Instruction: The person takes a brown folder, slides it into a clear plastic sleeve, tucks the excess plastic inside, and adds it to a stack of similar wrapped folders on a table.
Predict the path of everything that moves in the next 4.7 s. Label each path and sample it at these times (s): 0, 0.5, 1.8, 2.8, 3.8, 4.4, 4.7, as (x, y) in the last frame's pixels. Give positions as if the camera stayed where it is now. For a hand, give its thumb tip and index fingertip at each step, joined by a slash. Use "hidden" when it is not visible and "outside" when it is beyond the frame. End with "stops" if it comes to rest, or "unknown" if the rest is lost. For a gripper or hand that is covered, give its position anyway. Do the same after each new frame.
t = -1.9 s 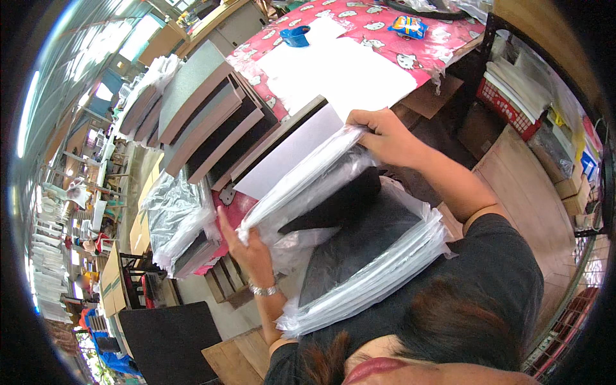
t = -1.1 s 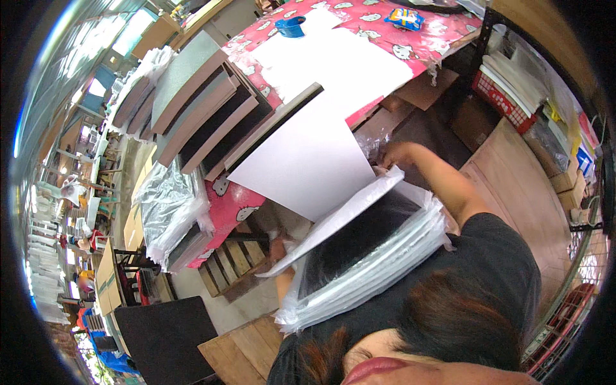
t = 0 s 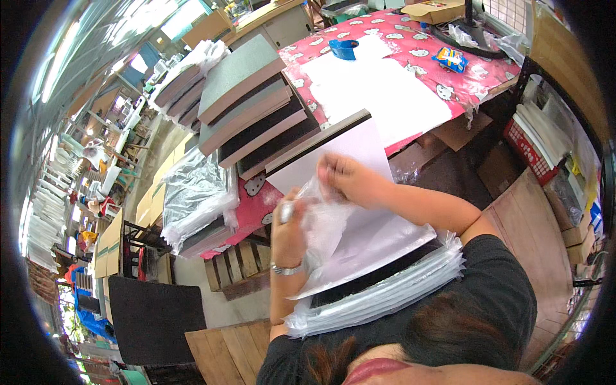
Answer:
bunch of clear plastic sleeves: (320, 219) (319, 242) (335, 201) (357, 229) (336, 195) (353, 243) (345, 237)
black folder with white lining: (351, 212) (351, 212) (351, 211) (364, 245) (356, 219) (362, 249) (380, 249)
left hand: (301, 200)/(303, 195) (262, 273)/(287, 263) (270, 212)/(265, 202) (316, 235)/(317, 235) (305, 223)/(304, 216) (316, 245)/(314, 239) (313, 246)/(310, 242)
right hand: (317, 185)/(320, 189) (385, 205)/(375, 203) (386, 147)/(384, 145) (404, 190)/(397, 184) (387, 147)/(382, 133) (399, 205)/(389, 193) (406, 198)/(403, 194)

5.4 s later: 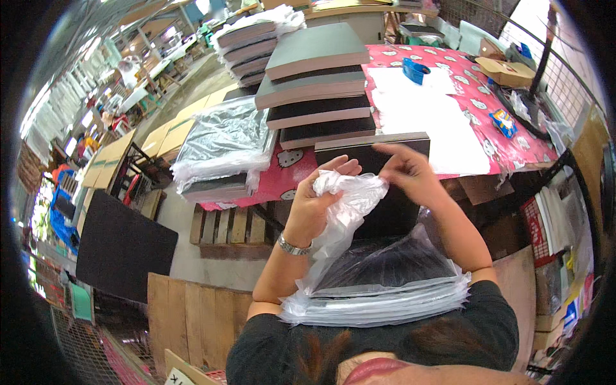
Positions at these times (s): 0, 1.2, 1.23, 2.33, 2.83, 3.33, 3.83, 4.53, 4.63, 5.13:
bunch of clear plastic sleeves: (348, 204) (361, 228) (361, 226) (374, 215) (367, 198) (370, 208) (375, 210) (396, 224) (349, 222) (380, 216)
left hand: (347, 195)/(349, 159) (333, 209)/(333, 213) (329, 205)/(328, 206) (369, 201)/(363, 164) (353, 177)/(336, 180) (374, 180)/(365, 175) (380, 194)/(371, 186) (339, 245)/(347, 233) (303, 220)/(318, 210) (320, 240)/(330, 236)
right hand: (381, 180)/(376, 145) (422, 204)/(414, 198) (420, 204)/(413, 192) (382, 185)/(373, 148) (385, 153)/(385, 156) (376, 161)/(386, 157) (391, 154)/(395, 159) (446, 175)/(437, 180) (421, 211)/(421, 213) (436, 206)/(433, 197)

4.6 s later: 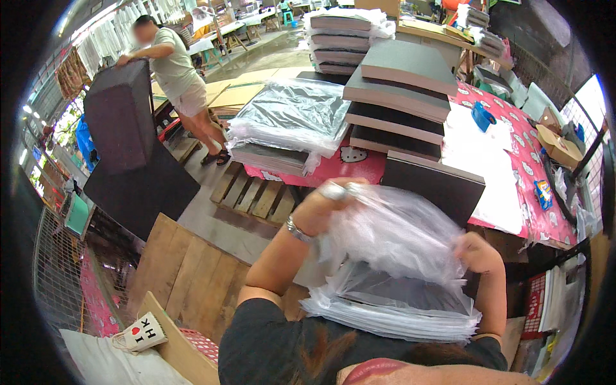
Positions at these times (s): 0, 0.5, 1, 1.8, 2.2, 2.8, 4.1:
bunch of clear plastic sleeves: (397, 233) (421, 236) (408, 201) (410, 263) (376, 241) (328, 208) (421, 240)
black folder with white lining: (431, 191) (431, 191) (419, 212) (426, 236) (392, 235) (394, 242) (418, 221)
left hand: (361, 216)/(375, 212) (360, 241)/(368, 241) (363, 169)/(365, 164) (353, 232)/(348, 236) (358, 250)/(353, 253) (322, 183)/(326, 170) (368, 232)/(375, 226)
right hand: (458, 244)/(456, 246) (470, 244)/(470, 235) (475, 201)/(478, 178) (472, 269)/(469, 246) (437, 267)/(433, 265) (435, 265)/(432, 263) (474, 230)/(466, 226)

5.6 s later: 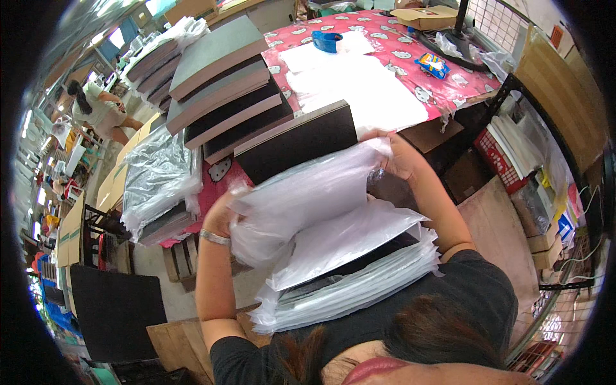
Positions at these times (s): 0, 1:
bunch of clear plastic sleeves: (303, 202) (263, 198)
black folder with white lining: (322, 207) (339, 243)
left hand: (250, 194)/(255, 193) (252, 196)/(242, 159)
right hand: (374, 148)/(364, 139) (283, 172)/(261, 140)

